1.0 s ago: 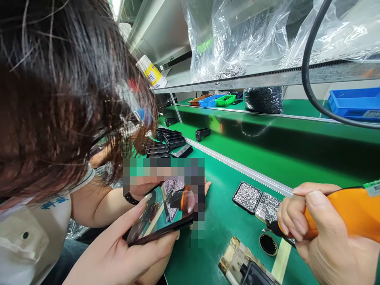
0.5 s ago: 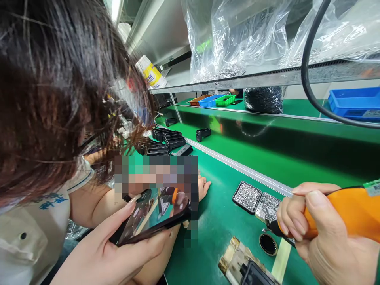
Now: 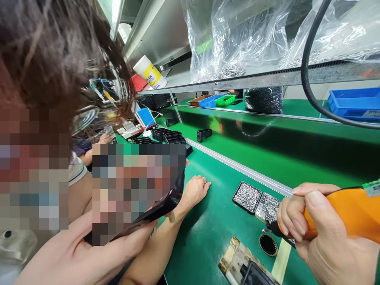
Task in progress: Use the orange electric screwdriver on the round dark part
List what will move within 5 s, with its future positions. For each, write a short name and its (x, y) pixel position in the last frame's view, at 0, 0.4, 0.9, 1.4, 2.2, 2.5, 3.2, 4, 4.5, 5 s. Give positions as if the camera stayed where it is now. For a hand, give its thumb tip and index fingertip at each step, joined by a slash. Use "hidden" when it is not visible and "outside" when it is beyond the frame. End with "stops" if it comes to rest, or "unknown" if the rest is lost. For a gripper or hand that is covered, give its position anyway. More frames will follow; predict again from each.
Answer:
orange electric screwdriver: (341, 214) (342, 212) (341, 212) (341, 211) (329, 212) (324, 218) (314, 219) (309, 220) stops
right hand: (305, 188)/(296, 195) (304, 189)/(296, 197) (304, 188)/(296, 195) (305, 188)/(297, 196) (290, 192)/(289, 200) (278, 201)/(281, 204) (268, 201)/(271, 208) (265, 205)/(270, 213) stops

